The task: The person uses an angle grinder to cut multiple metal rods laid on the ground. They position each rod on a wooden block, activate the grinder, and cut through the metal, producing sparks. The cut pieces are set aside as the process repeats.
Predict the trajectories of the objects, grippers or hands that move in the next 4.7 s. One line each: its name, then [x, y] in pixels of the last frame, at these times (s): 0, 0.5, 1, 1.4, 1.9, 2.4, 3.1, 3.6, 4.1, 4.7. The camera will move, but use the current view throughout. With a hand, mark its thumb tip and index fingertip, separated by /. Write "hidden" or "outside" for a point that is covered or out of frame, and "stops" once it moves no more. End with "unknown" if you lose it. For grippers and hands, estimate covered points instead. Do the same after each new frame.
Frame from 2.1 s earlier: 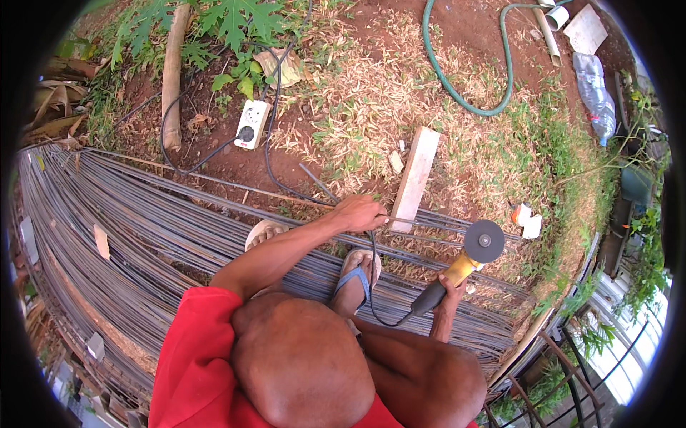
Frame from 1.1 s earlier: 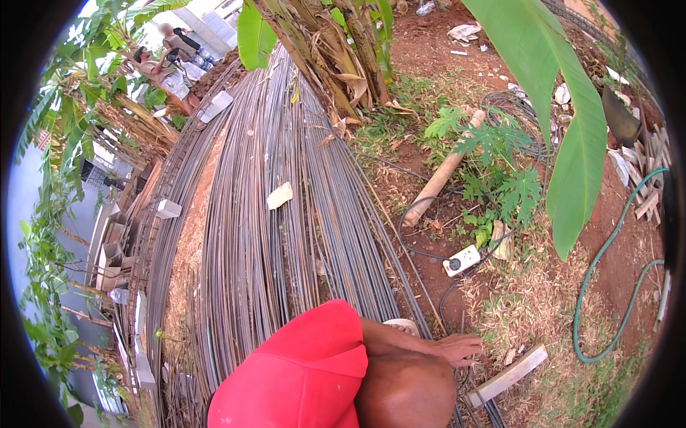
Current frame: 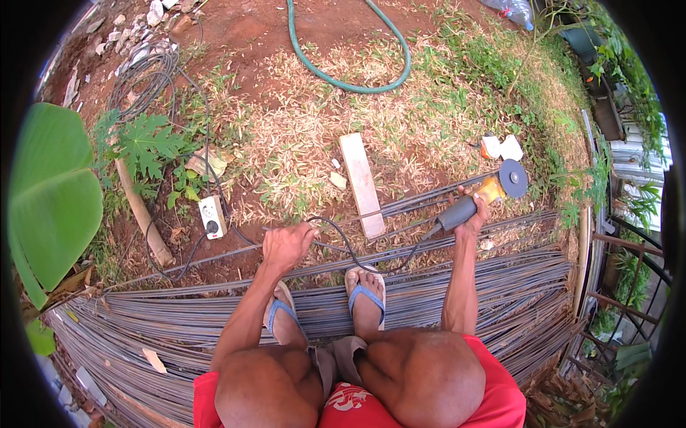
yellow and black corded angle grinder: [485, 195] [486, 189] [484, 182] [491, 196] [508, 193] [455, 146] [517, 241] [503, 196] [496, 206] [517, 235]
long thin steel rod: [257, 246] [259, 236] [268, 239] [272, 246] [286, 251] [291, 271] [284, 244] [281, 241] [275, 242] [283, 243]
left hand: [313, 233]/[305, 233] [321, 222]/[305, 225] [325, 224]/[309, 228] [329, 230]/[317, 233] [354, 240]/[334, 246] [357, 264]/[336, 268] [344, 232]/[328, 237] [340, 231]/[331, 227] [330, 235]/[328, 228] [284, 246]/[280, 245]
right hand: [477, 195]/[474, 188] [480, 187]/[477, 181] [470, 181]/[467, 178] [478, 197]/[479, 192] [494, 195]/[495, 186] [448, 157]/[443, 152] [503, 241]/[505, 233] [489, 196]/[498, 190] [482, 208]/[492, 200] [505, 238]/[506, 230]

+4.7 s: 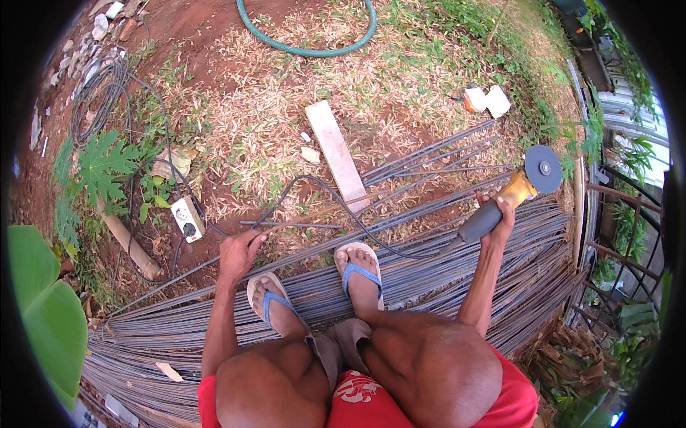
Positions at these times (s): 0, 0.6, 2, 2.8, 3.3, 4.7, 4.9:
yellow and black corded angle grinder: [512, 196] [513, 206] [501, 212] [497, 212] [489, 214] [402, 207] [403, 205]
left hand: [264, 236]/[260, 236] [247, 238]/[242, 237] [324, 201]/[316, 201] [319, 202]/[312, 204] [318, 205]/[317, 197] [318, 205]/[311, 206] [319, 205]/[311, 206]
right hand: [499, 200]/[499, 191] [499, 211]/[500, 201] [486, 219]/[486, 208] [483, 219]/[482, 209] [473, 224]/[476, 211] [399, 232]/[414, 199] [399, 232]/[412, 200]

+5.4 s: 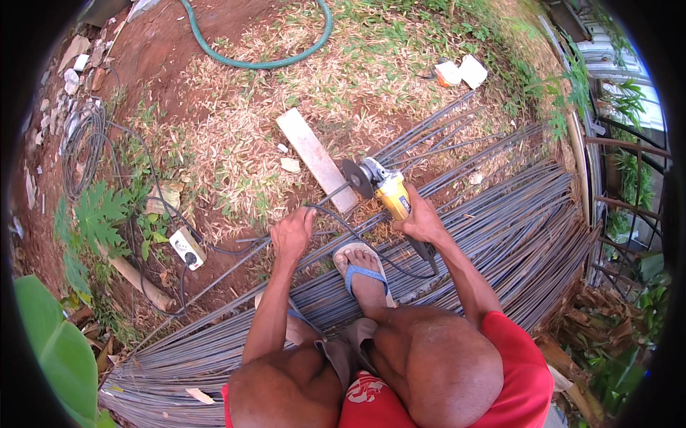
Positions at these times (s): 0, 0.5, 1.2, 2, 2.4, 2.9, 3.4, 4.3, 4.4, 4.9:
yellow and black corded angle grinder: [394, 197] [401, 201] [404, 198] [403, 195] [410, 200] [406, 187] [405, 187] [406, 187] [409, 194] [405, 185]
left hand: [312, 212]/[305, 213] [315, 210]/[307, 214] [319, 210]/[310, 215] [322, 211]/[314, 215] [322, 208]/[314, 212] [324, 207]/[315, 211] stops
right hand: [397, 224]/[404, 190] [401, 225]/[407, 193] [403, 224]/[408, 194] [401, 220]/[405, 191] [405, 223]/[409, 195] [402, 213]/[405, 177] [404, 214]/[408, 180] [406, 213]/[406, 181] [408, 219]/[410, 186] [405, 211]/[406, 182]

